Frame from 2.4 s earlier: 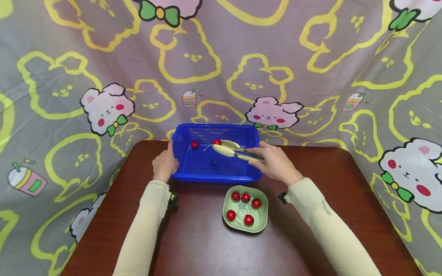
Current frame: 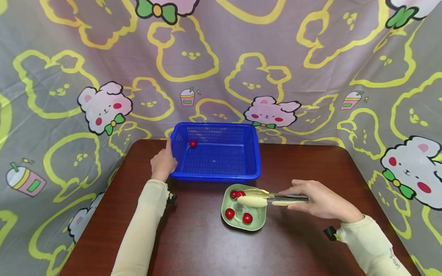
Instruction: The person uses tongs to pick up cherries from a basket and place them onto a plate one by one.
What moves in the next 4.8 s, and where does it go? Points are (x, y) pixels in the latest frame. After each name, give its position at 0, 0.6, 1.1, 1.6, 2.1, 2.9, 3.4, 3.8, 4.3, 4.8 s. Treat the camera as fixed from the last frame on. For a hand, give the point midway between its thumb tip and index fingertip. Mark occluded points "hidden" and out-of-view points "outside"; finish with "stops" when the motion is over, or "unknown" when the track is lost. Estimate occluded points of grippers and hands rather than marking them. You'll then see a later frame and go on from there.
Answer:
metal tongs with cream tips: (272, 199) (272, 202) (271, 202) (271, 202) (271, 197) (267, 187) (260, 173) (246, 160) (229, 151) (210, 146)
red cherry: (241, 195) (242, 199) (243, 199) (240, 202) (242, 207) stops
right hand: (283, 203) (283, 205) (281, 205) (281, 205) (282, 201) (279, 191) (272, 178) (256, 165) (236, 155) (215, 147)

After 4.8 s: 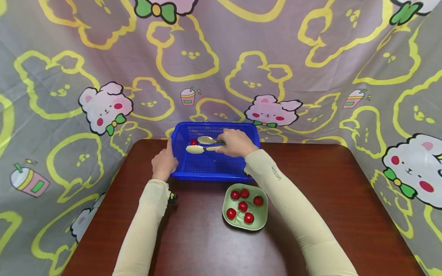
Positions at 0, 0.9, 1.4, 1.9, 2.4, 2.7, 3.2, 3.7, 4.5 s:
metal tongs with cream tips: (211, 146) (204, 145) (205, 143) (205, 142) (205, 144) (206, 144) (212, 146) (220, 147) (239, 156)
red cherry: (193, 143) (193, 143) hidden hidden hidden hidden hidden (202, 145) (213, 152)
right hand: (216, 147) (209, 148) (208, 146) (209, 146) (209, 144) (210, 145) (216, 146) (225, 149) (249, 160)

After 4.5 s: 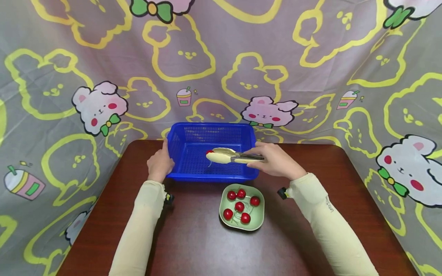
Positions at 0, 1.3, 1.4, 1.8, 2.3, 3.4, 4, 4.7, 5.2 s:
metal tongs with cream tips: (236, 157) (268, 186) (268, 188) (270, 191) (269, 194) (269, 193) stops
red cherry: (210, 153) (233, 186) (234, 187) (238, 191) (240, 195) (237, 201) stops
right hand: (246, 161) (280, 189) (280, 190) (282, 193) (280, 198) (281, 196) (281, 194) stops

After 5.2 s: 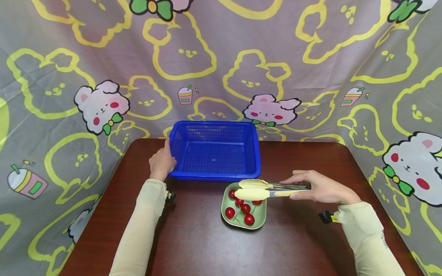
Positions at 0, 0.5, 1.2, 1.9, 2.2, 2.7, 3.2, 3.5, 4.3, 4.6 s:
metal tongs with cream tips: (272, 189) (278, 184) (290, 147) (296, 144) (298, 146) (293, 151) (291, 157) (292, 162) (291, 165) (290, 167)
right hand: (285, 191) (292, 186) (302, 156) (308, 152) (309, 153) (306, 157) (303, 163) (302, 167) (302, 171) (300, 173)

